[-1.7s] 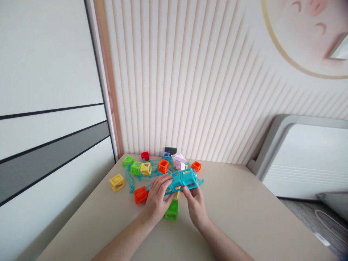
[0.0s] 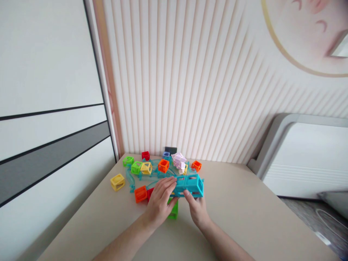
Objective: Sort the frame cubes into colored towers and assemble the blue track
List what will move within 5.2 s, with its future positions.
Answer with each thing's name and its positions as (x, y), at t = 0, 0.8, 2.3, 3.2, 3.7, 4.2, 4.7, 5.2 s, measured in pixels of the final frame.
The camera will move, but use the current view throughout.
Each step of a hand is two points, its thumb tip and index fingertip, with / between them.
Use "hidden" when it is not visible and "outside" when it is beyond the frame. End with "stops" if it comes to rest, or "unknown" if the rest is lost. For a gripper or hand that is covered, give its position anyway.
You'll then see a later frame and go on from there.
teal frame cube tower: (186, 186) (185, 186) (188, 187) (187, 186) (180, 184) (181, 185) (180, 187) (179, 189)
right hand: (185, 190)/(187, 178) (185, 190)/(184, 183) (188, 189)/(186, 176) (187, 191)/(185, 179) (187, 185)/(181, 179) (187, 183)/(181, 179) (185, 188)/(181, 179) (182, 203)/(180, 184)

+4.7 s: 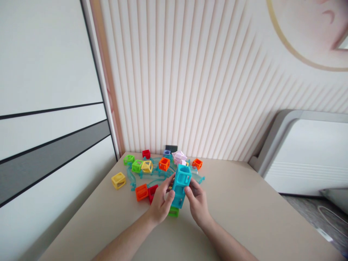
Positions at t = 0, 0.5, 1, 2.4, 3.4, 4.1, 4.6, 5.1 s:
teal frame cube tower: (181, 186) (179, 188) (179, 198) (179, 199) (205, 160) (236, 155) stops
left hand: (174, 192)/(176, 176) (173, 195)/(173, 180) (170, 205)/(172, 185) (176, 200)/(174, 183) (174, 190)/(177, 178) (177, 198)/(181, 185) (180, 198)/(184, 188) (177, 206)/(183, 199)
right hand: (185, 187)/(182, 177) (183, 201)/(181, 183) (181, 204)/(180, 186) (183, 202)/(182, 183) (200, 167)/(203, 163) (231, 159)/(234, 160) (229, 159)/(236, 158) (221, 168)/(219, 164)

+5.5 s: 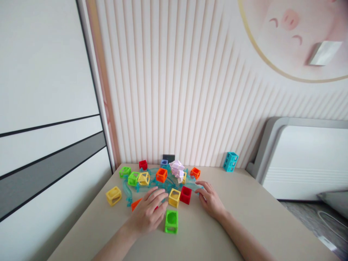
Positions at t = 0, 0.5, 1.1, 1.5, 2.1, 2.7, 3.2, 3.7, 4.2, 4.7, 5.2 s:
left hand: (163, 206)/(168, 204) (149, 190)/(153, 188) (135, 179)/(137, 178) (166, 240)/(173, 223) (172, 235)/(179, 225) (172, 229)/(178, 226) (171, 233)/(180, 230) (171, 232)/(179, 222) (134, 185)/(138, 183) (134, 217)/(138, 195) (138, 210)/(149, 193)
right hand: (202, 192)/(195, 194) (204, 189)/(199, 191) (191, 205)/(184, 204) (185, 209)/(178, 211) (185, 215)/(189, 224) (189, 200)/(197, 211) (191, 197)/(199, 208) (190, 199)/(199, 209) (188, 200)/(198, 209) (188, 202)/(196, 213) (156, 226)/(152, 218)

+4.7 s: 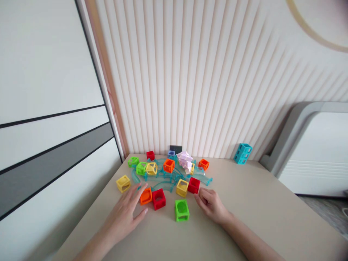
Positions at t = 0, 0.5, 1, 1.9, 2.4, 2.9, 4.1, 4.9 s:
orange frame cube: (146, 196) (149, 196) (151, 195) (151, 170) (160, 171) (165, 178) (170, 178) (175, 190)
orange frame cube: (169, 166) (169, 166) (169, 166) (169, 166) (169, 166) (170, 166) (175, 160) (188, 184)
left hand: (143, 205)/(146, 185) (147, 199)/(157, 183) (145, 196)/(156, 186) (153, 170)/(151, 162) (159, 168)/(158, 165) (164, 175)/(162, 170) (169, 179)/(165, 169) (182, 194)/(177, 176)
right hand: (197, 194)/(206, 205) (164, 216)/(161, 208) (161, 207)/(158, 198) (164, 199)/(162, 191) (170, 171)/(170, 163) (172, 166)/(173, 167) (178, 163)/(176, 164) (195, 189)/(190, 182)

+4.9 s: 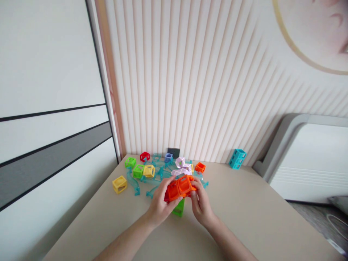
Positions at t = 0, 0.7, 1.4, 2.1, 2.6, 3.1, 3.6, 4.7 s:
orange frame cube: (173, 191) (174, 194) (168, 192) (171, 194) (173, 199) (172, 200) (174, 198) (178, 201)
orange frame cube: (185, 186) (183, 189) (174, 181) (178, 186) (180, 192) (180, 191) (181, 190) (183, 192)
orange frame cube: (200, 168) (200, 168) (200, 167) (201, 171) (190, 184) stops
left hand: (179, 195)/(175, 177) (181, 200)/(178, 178) (170, 183)/(171, 173) (173, 187)/(174, 177) (178, 194)/(179, 181) stops
right hand: (192, 190)/(187, 184) (183, 203)/(190, 177) (202, 170)/(199, 168) (208, 170)/(203, 173) (198, 185)/(195, 187) (188, 196)/(184, 185) (190, 196)/(185, 190) (192, 194)/(183, 188)

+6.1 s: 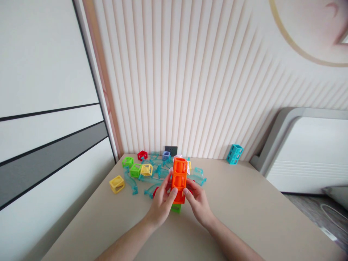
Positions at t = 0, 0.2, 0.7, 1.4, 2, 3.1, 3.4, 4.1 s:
orange frame cube: (178, 196) (179, 196) (178, 198) (175, 187) (196, 170) (241, 170) stops
orange frame cube: (179, 181) (180, 182) (181, 185) (182, 180) (203, 166) (244, 165) stops
orange frame cube: (181, 166) (182, 166) (183, 169) (191, 173) (211, 161) (247, 159) stops
left hand: (175, 187)/(174, 172) (176, 188)/(173, 172) (177, 190)/(175, 173) (173, 186)/(174, 180) (173, 190)/(177, 187) (177, 203)/(185, 204) (179, 204)/(187, 207) (179, 204)/(187, 207)
right hand: (183, 189)/(179, 180) (185, 189)/(180, 180) (185, 193)/(180, 182) (182, 192)/(180, 182) (197, 172)/(200, 169) (239, 174)/(247, 171) (235, 174)/(234, 171) (216, 179)/(212, 179)

